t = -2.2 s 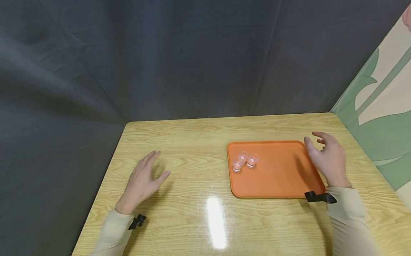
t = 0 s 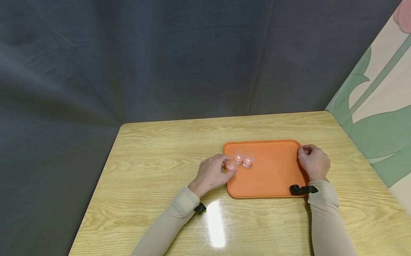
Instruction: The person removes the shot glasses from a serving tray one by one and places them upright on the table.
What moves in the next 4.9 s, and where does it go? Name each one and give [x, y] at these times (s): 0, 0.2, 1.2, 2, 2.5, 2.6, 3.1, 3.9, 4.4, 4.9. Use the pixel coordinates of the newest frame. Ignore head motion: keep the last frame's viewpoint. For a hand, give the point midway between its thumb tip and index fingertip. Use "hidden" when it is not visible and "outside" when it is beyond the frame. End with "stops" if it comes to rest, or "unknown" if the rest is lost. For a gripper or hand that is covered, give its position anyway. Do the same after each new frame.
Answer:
clear shot glass: [231, 166] [229, 166] [163, 159] [149, 159] stops
left hand: [238, 165] [234, 164] [168, 155] [151, 155] [152, 154] [152, 154] [171, 151] [233, 155] [247, 155] [248, 154]

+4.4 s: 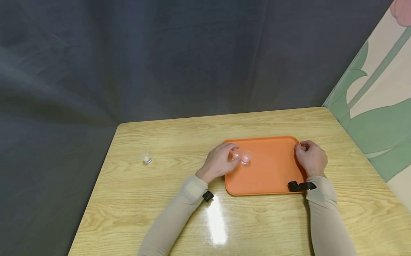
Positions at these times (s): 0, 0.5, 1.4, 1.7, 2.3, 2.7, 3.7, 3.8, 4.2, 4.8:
clear shot glass: [236, 155] [236, 155] [230, 154] [224, 155] [187, 154] [168, 155] [149, 157] stops
left hand: [245, 152] [246, 152] [237, 152] [229, 151] [194, 150] [174, 150] [153, 152] [153, 152] [154, 152] [154, 149]

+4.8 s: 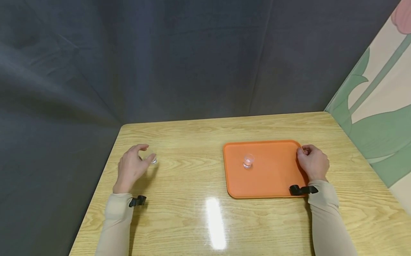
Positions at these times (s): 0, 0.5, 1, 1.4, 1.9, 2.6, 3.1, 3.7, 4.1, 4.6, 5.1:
clear shot glass: [248, 161] [248, 161] [248, 161] [248, 161] [248, 160] [247, 160] [236, 161] [209, 160] [185, 160] [164, 161] [154, 159]
left hand: [157, 150] [183, 151] [231, 158] [250, 158] [258, 158] [257, 158] [245, 158] [217, 156] [192, 156] [170, 155] [159, 154]

